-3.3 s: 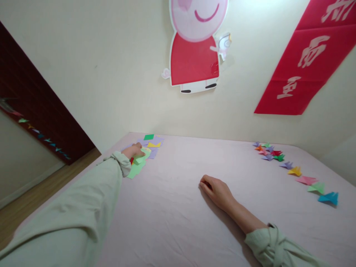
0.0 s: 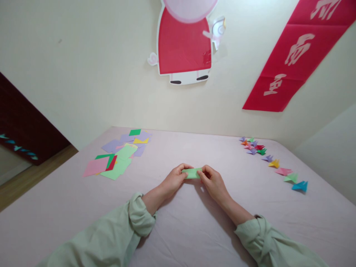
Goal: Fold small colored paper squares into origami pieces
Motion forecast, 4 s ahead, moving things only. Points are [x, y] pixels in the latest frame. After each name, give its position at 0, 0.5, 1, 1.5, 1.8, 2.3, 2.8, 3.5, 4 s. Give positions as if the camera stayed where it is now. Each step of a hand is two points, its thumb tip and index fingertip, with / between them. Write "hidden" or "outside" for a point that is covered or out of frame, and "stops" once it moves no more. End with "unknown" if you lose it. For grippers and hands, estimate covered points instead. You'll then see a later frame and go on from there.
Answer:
left hand: [189, 176]/[193, 170] [189, 175]/[193, 169] [189, 175]/[192, 169] [189, 175]/[192, 169] [189, 175]/[193, 169] [190, 175]/[192, 169] [192, 172]/[193, 174] [193, 170]/[193, 174] [192, 168]/[191, 173]
right hand: [198, 171]/[202, 177] [200, 170]/[202, 168] [199, 171]/[199, 174] [199, 171]/[202, 174] [199, 171]/[202, 174] [199, 171]/[202, 175] [199, 172]/[201, 175] [195, 172]/[198, 175] [199, 167]/[198, 175]

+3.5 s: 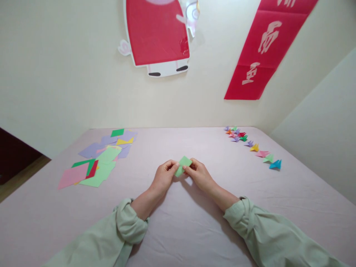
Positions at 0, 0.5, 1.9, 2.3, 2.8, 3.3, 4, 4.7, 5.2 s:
small light green paper square: [183, 165] [180, 166] [174, 171] [178, 166] [181, 168] stops
left hand: [181, 165]/[181, 169] [179, 163]/[179, 169] [175, 161]/[171, 163] [178, 164]/[177, 165] [179, 163]/[182, 165] [179, 166]/[182, 162] stops
right hand: [183, 167]/[186, 169] [186, 162]/[186, 169] [185, 173]/[178, 169] [183, 170]/[179, 172] [184, 167]/[185, 174] [185, 165]/[188, 169] [185, 165]/[188, 169] [186, 164]/[188, 167] [186, 164]/[189, 164]

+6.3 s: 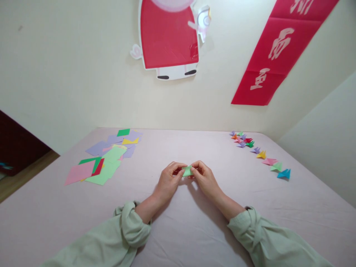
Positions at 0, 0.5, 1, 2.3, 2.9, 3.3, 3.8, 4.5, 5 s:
small light green paper square: [187, 171] [187, 172] [187, 176] [186, 173] [186, 176] [185, 179] [187, 177] [183, 172] [186, 175]
left hand: [184, 170]/[188, 169] [185, 171]/[187, 171] [186, 174]/[186, 177] [185, 171]/[183, 174] [185, 172]/[184, 173] [183, 176]/[185, 177] [185, 174]/[184, 178] [180, 168]/[179, 172] [185, 173]/[186, 174]
right hand: [190, 168]/[192, 170] [190, 169]/[192, 172] [189, 173]/[189, 176] [190, 169]/[191, 175] [189, 170]/[193, 179] [188, 175]/[188, 179] [191, 175]/[190, 177] [196, 170]/[194, 171] [189, 174]/[188, 177]

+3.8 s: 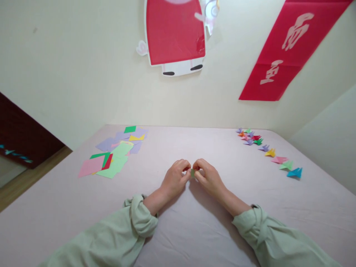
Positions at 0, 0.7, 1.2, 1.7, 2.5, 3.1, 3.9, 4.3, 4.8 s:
small light green paper square: [192, 173] [188, 168] [191, 171] [191, 172] [191, 175] [190, 171] [194, 169] [192, 168] [189, 163]
left hand: [190, 170]/[190, 174] [185, 165]/[184, 168] [190, 169]/[191, 170] [186, 169]/[188, 170] [190, 171]/[189, 175] [187, 168]/[188, 171] [189, 168]/[193, 165] [189, 165]/[191, 168] [188, 162]/[184, 169]
right hand: [196, 171]/[195, 173] [201, 166]/[199, 168] [194, 170]/[193, 173] [195, 169]/[195, 173] [194, 171]/[193, 172] [195, 165]/[195, 167] [197, 163]/[195, 165] [196, 164]/[194, 167] [196, 166]/[195, 162]

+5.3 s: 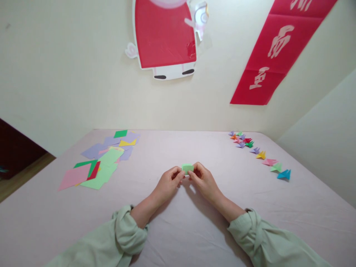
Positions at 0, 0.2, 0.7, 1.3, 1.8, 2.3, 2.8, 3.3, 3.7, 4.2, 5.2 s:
left hand: [185, 171]/[184, 178] [184, 174]/[183, 179] [182, 169]/[178, 171] [184, 172]/[183, 177] [187, 174]/[184, 179] [186, 174]/[183, 179] [186, 174]/[183, 180] [187, 175]/[185, 180] [187, 176]/[184, 181] [186, 174]/[183, 180] [186, 177]/[184, 183]
right hand: [189, 172]/[192, 175] [190, 172]/[191, 167] [191, 174]/[188, 167] [189, 171]/[192, 175] [188, 171]/[191, 176] [188, 171]/[192, 175] [186, 171]/[188, 178] [187, 171]/[190, 177] [186, 174]/[189, 177] [188, 170]/[191, 174] [189, 177]/[188, 178]

